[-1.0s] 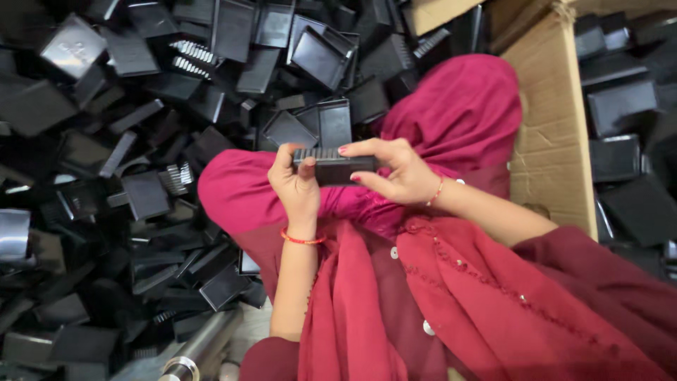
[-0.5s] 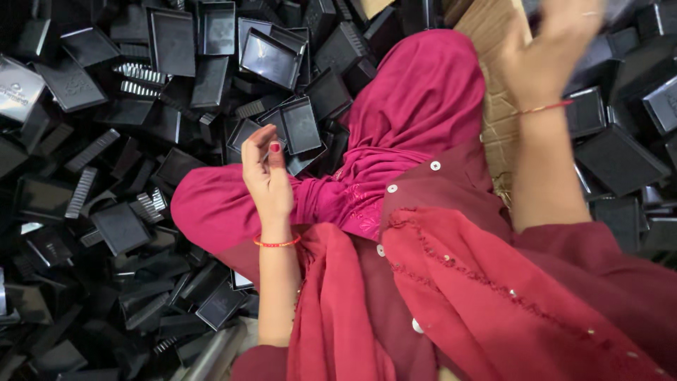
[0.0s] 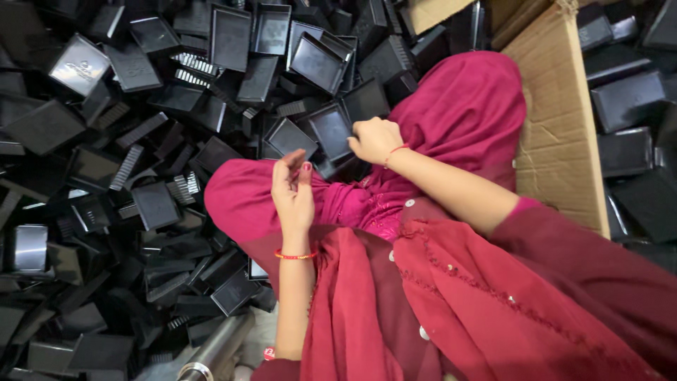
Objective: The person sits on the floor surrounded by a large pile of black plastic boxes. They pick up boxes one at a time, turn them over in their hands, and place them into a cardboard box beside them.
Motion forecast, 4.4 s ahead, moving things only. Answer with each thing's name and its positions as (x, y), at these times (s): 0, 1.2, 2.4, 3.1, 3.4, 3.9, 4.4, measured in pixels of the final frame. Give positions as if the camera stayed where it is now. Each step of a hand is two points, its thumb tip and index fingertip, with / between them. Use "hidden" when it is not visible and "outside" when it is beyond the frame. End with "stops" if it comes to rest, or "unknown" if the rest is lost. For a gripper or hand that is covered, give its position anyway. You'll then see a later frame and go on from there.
black plastic box: hidden (299, 152) (321, 134) (321, 152) (341, 173) outside hidden
black plastic box lid: hidden outside (322, 124) (321, 148) (341, 169) outside hidden
left hand: (308, 164)/(301, 153) (272, 142)/(297, 123) (317, 146)/(294, 105) (299, 151)/(285, 131) (299, 152)/(311, 149) (302, 141)/(316, 134) (313, 161)/(315, 156)
right hand: (346, 140)/(358, 138) outside (352, 148)/(329, 123) (343, 172)/(328, 140) (369, 186)/(352, 162) (623, 81)/(640, 55) (360, 39)/(348, 5)

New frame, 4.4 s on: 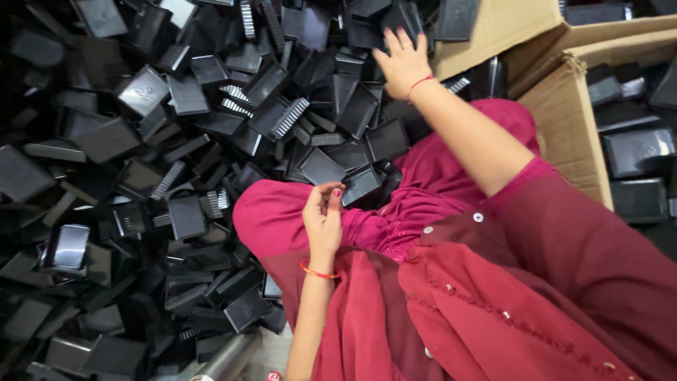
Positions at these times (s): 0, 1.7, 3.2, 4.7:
black plastic box: hidden (322, 158) (361, 169) hidden
left hand: (337, 191)/(339, 187) (297, 156)/(326, 138) (368, 184)/(334, 135) (305, 177)/(295, 172)

